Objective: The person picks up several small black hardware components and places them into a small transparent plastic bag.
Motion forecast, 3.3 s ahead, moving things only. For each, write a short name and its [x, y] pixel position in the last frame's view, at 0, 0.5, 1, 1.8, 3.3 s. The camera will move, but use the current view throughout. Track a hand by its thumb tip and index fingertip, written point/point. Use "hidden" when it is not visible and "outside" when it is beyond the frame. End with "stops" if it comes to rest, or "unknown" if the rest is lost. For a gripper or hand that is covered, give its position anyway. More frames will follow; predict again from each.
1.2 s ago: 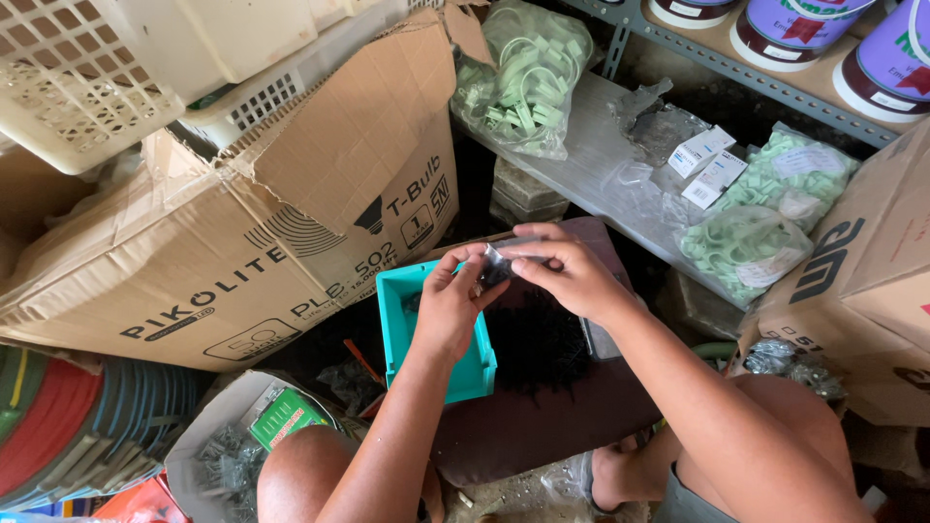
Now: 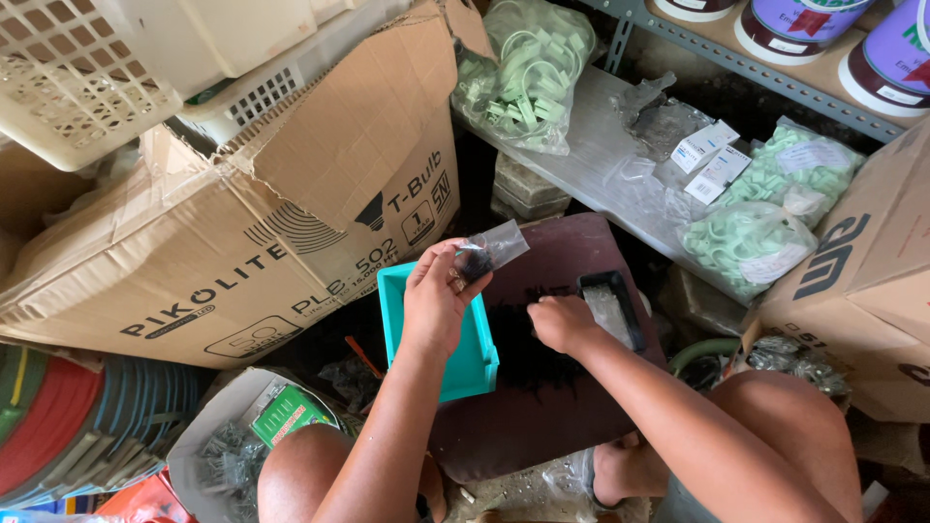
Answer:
right hand: [535, 326]/[537, 323] [536, 322]/[546, 339] [538, 328]/[544, 329] [553, 223]/[545, 215] [508, 266]/[498, 249]

